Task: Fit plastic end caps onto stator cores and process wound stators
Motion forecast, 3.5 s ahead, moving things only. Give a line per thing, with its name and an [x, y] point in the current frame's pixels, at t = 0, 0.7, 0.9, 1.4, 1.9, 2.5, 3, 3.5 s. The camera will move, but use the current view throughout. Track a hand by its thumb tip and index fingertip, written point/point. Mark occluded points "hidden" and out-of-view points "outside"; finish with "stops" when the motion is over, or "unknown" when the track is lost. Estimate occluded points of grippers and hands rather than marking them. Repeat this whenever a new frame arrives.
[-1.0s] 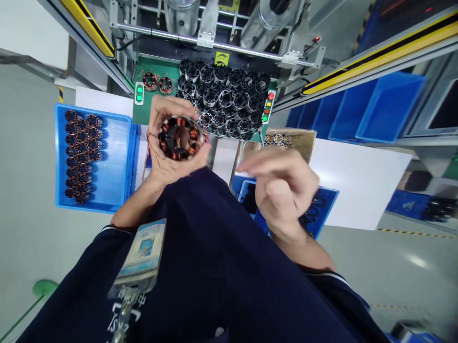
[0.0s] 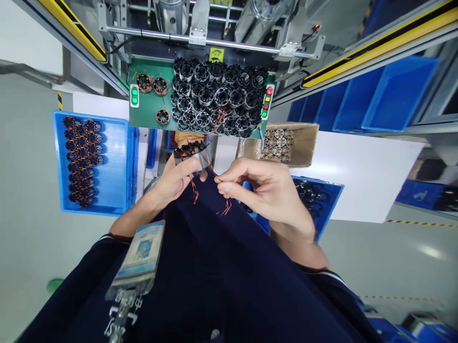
copper-wound stator: [190, 153] [209, 181] [213, 190] [191, 173] [197, 169] [192, 174] [181, 183] [193, 193]
left hand: [196, 160]/[203, 149] [225, 218]/[224, 152] [222, 216]/[231, 159] [226, 201]/[205, 153] [231, 201]/[207, 147] [229, 216]/[196, 157] [210, 192]/[189, 162] [218, 214]/[207, 178]
right hand: [210, 188]/[215, 184] [236, 169]/[237, 167] [222, 186]/[231, 179] [252, 182]/[256, 172] [231, 179]/[221, 177] [231, 195]/[218, 193] [250, 169]/[248, 172] [219, 179]/[224, 180]

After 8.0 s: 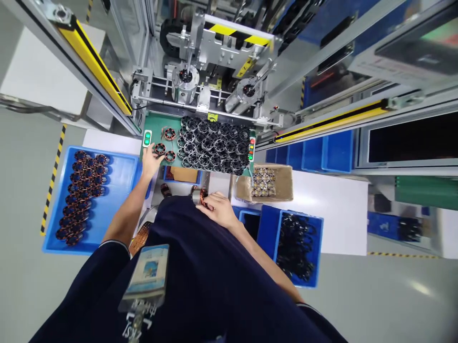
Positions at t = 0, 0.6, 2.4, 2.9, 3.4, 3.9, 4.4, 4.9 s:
copper-wound stator: [205, 200] [224, 207] [218, 211] [234, 223] [232, 219] [242, 230] [258, 245] [255, 228]
left hand: [169, 153]/[159, 143] [234, 221]/[219, 189] [229, 212]/[202, 186] [227, 225]/[232, 199] [224, 214]/[226, 203] [260, 255]/[237, 210] [247, 262]/[253, 205] [250, 248]/[240, 205]
right hand: [195, 205]/[206, 211] [227, 213]/[222, 198] [256, 225]/[241, 211] [235, 250]/[239, 236] [241, 250]/[248, 251] [238, 219]/[238, 218] [256, 231]/[261, 229] unknown

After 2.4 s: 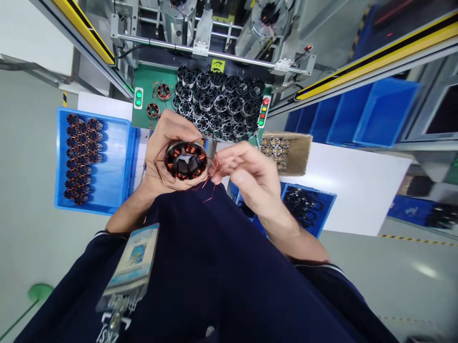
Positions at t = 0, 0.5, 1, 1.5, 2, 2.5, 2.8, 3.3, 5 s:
copper-wound stator: [187, 160] [195, 165] [200, 168] [205, 177] [221, 195] [205, 167] [207, 162] [198, 170] [201, 180]
left hand: [209, 167]/[182, 140] [192, 174]/[214, 152] [195, 164]/[211, 161] [236, 213]/[218, 165] [222, 220]/[237, 158] [223, 204]/[212, 150] [236, 200]/[217, 149] [221, 198]/[209, 153] [211, 204]/[210, 169]
right hand: [229, 174]/[218, 163] [206, 205]/[217, 194] [213, 205]/[217, 206] [224, 179]/[225, 179] [231, 184]/[240, 183] unknown

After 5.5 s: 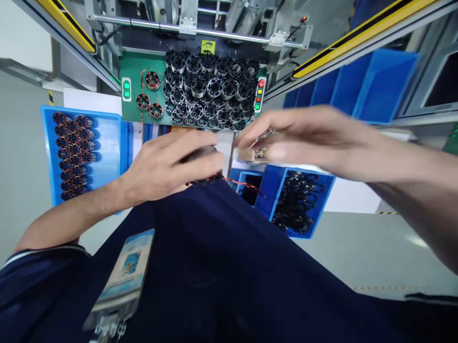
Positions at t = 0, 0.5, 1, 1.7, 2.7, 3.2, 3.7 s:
copper-wound stator: [203, 164] [189, 170] [112, 161] [133, 115] [129, 111] stops
copper-wound stator: [152, 80] [152, 80] [152, 80] [152, 80] [142, 135] [143, 163] [175, 177]
left hand: [211, 172]/[212, 164] [195, 189]/[201, 182] [133, 162]/[127, 161] [140, 122]/[131, 111] [148, 147]/[134, 116] [177, 181]/[146, 141] [206, 212]/[190, 152]
right hand: [259, 158]/[235, 157] [206, 196]/[213, 197] [169, 140]/[175, 144] [152, 105]/[155, 101] [139, 142]/[146, 142] [185, 172]/[173, 119] [200, 201]/[192, 181]

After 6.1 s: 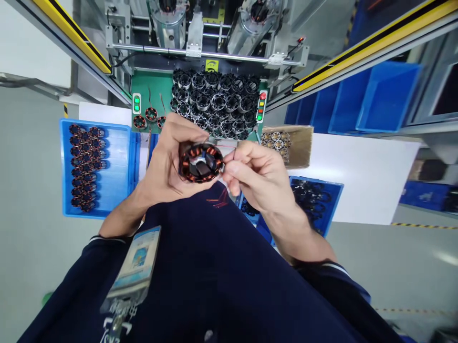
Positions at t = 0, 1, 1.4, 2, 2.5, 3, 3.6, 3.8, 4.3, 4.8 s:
copper-wound stator: hidden [181, 151] [203, 177] [192, 183] [190, 172] [178, 168] [189, 166] [202, 171] [218, 182] [232, 176]
right hand: [218, 167]/[222, 164] [197, 185]/[198, 188] [235, 176]/[228, 167] [259, 161]/[263, 151] [216, 195]/[209, 196] [243, 174]/[251, 152] [225, 140]/[230, 136] [218, 157]/[197, 136] unknown

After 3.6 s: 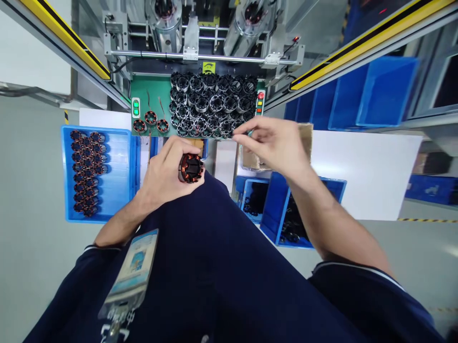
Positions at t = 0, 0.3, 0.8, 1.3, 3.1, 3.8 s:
copper-wound stator: [191, 168] [204, 172] [220, 183] [235, 176] hidden [176, 201]
blue-handled wire cutters: [259, 134] [259, 134] [259, 134] [259, 134] hidden [199, 203]
left hand: [207, 173]/[197, 156] [213, 170]/[210, 156] [240, 169]/[230, 185] [254, 190]/[248, 168] unknown
right hand: [227, 141]/[231, 137] [220, 158]/[198, 138] unknown

